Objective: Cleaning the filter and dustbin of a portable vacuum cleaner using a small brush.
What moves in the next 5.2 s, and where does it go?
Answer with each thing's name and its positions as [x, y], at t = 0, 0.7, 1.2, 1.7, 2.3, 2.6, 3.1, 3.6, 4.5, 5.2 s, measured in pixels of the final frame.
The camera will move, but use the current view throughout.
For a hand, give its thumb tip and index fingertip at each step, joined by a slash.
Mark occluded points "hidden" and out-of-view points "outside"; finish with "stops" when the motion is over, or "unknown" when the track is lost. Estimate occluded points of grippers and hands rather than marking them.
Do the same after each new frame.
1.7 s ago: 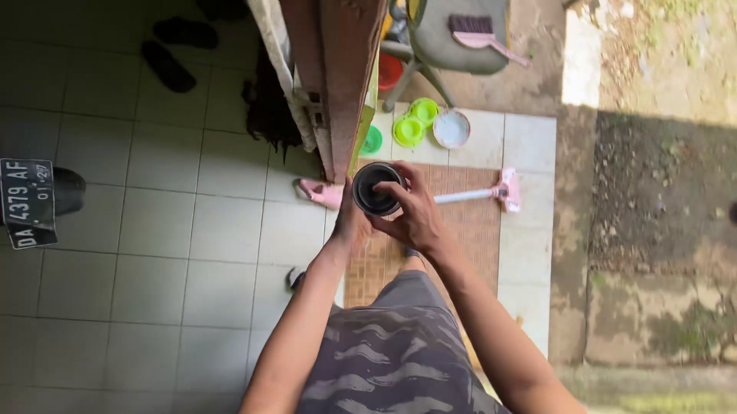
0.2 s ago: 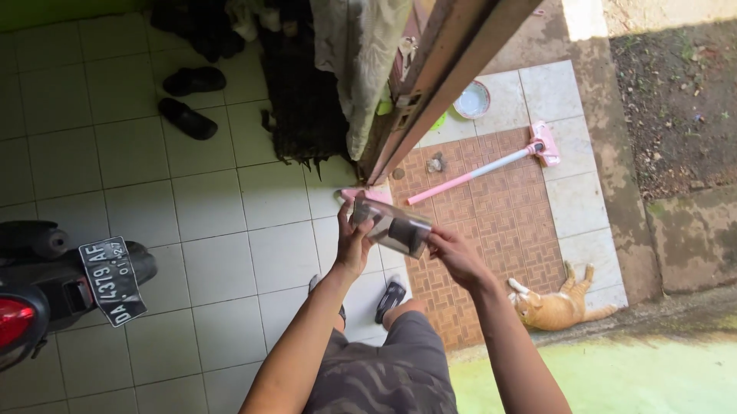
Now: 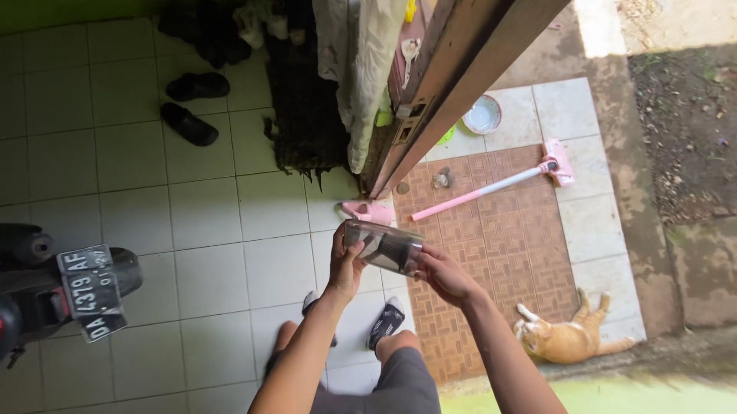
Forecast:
clear dustbin with dark filter: [382, 247] [375, 219] [377, 217] [370, 218] [369, 221] [371, 220] [370, 221] [371, 219] [355, 217] [350, 221]
left hand: [364, 238]/[352, 221] [364, 213]/[364, 209] [364, 212]/[368, 209] [356, 216]/[356, 210] [358, 218]/[352, 208] [361, 218]/[356, 207] [361, 220]/[353, 207] [362, 220]/[354, 206] [341, 219]/[345, 214] [332, 222]/[337, 214]
right hand: [414, 256]/[405, 251] [387, 224]/[385, 225] [387, 221]/[384, 219] [377, 223]/[376, 221] [380, 228]/[379, 226] [382, 228]/[381, 227] [382, 228]/[379, 225] [382, 228]/[382, 223] [383, 217]/[384, 205] [372, 208]/[371, 199]

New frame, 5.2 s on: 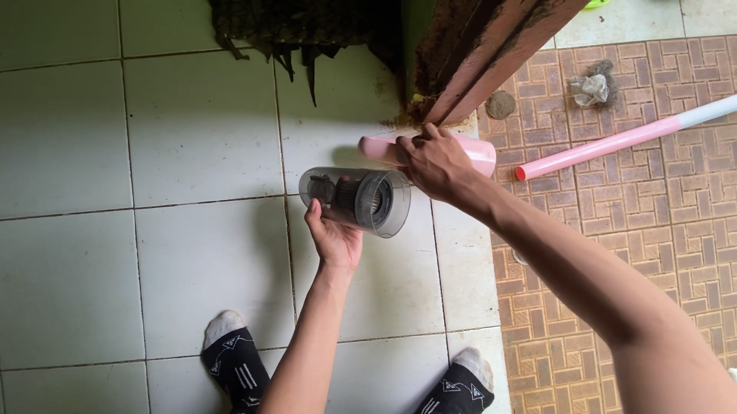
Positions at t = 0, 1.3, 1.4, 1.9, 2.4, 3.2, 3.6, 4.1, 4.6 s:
clear dustbin with dark filter: [355, 200] [387, 171] [384, 168] [362, 159] [346, 147] [362, 141] [362, 138] [358, 138] [353, 121]
pink handheld vacuum body: [428, 154] [546, 143] [542, 147] [512, 161] [486, 164] [464, 185] [464, 186] [460, 186] [456, 182]
left hand: [311, 200]/[326, 181] [357, 184]/[372, 168] [355, 183]/[370, 164] [360, 174]/[378, 144] [368, 154]/[368, 139] [372, 145]/[372, 140] [375, 146]/[370, 139] [376, 142]/[364, 137] [366, 140]/[376, 127]
right hand: [408, 169]/[407, 149] [671, 104]/[638, 114] [662, 117]/[626, 120] [628, 147]/[592, 144] [577, 173]/[542, 187] [505, 234]/[510, 212] [510, 234]/[511, 210] [497, 241]/[505, 213] [485, 246]/[498, 227]

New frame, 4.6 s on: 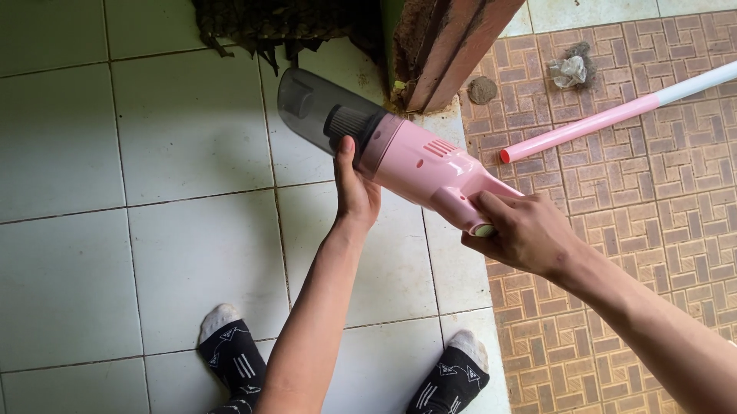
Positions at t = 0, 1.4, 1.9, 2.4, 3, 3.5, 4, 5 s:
clear dustbin with dark filter: [330, 116] [333, 116] [342, 111] [349, 111] [341, 112] [348, 116] [358, 121] [361, 130]
pink handheld vacuum body: [432, 171] [428, 178] [436, 183] [436, 180] [428, 183] [416, 196] [413, 201] [405, 220]
left hand: [343, 134]/[355, 122] [325, 139]/[357, 111] [332, 131]/[359, 116] [338, 120]/[368, 110] [338, 111]/[367, 110] [342, 116]/[371, 118] [353, 120]/[377, 124] [374, 134]/[377, 137]
right hand: [465, 235]/[478, 215] [474, 233]/[479, 208] [476, 233]/[485, 218] [473, 236]/[484, 217] [452, 249]/[473, 173] [438, 262]/[455, 185] [423, 275]/[449, 197] [405, 263]/[425, 203]

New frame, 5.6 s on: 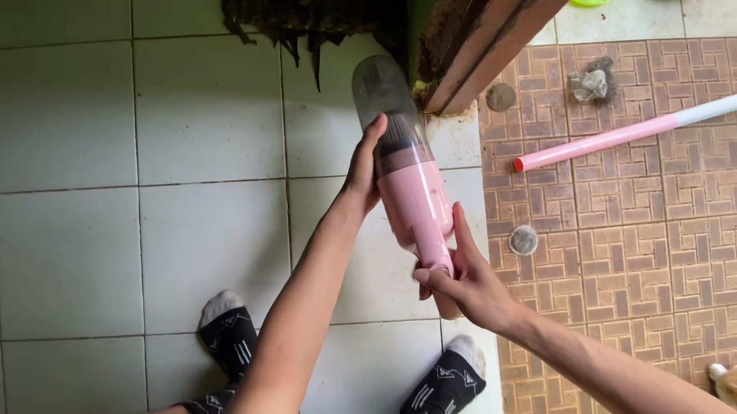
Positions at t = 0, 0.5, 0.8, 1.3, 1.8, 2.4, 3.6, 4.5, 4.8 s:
clear dustbin with dark filter: [389, 112] [400, 131] [406, 132] [476, 123] [544, 161] [542, 163] [501, 168] [437, 181] [538, 162]
pink handheld vacuum body: [420, 216] [422, 225] [426, 228] [492, 231] [554, 264] [577, 275] [564, 226] [511, 229] [598, 214]
pink and white vacuum wand with floor head: [682, 118] [682, 118] [682, 118] [682, 118] [682, 118] [719, 112] [608, 129] [593, 132] [586, 134]
left hand: [392, 112]/[405, 124] [392, 124]/[409, 135] [398, 127]/[416, 133] [435, 152]/[445, 168] [509, 159]/[508, 170] [533, 164]/[526, 177] [422, 172]/[423, 163] [398, 165]/[411, 168] [395, 163]/[405, 164]
right hand: [421, 279]/[456, 212] [438, 267]/[445, 213] [437, 275]/[438, 223] [506, 281]/[519, 228] [571, 305]/[582, 260] [619, 323]/[611, 268] [592, 216]/[567, 189] [544, 212]/[517, 195] [631, 195]/[605, 181]

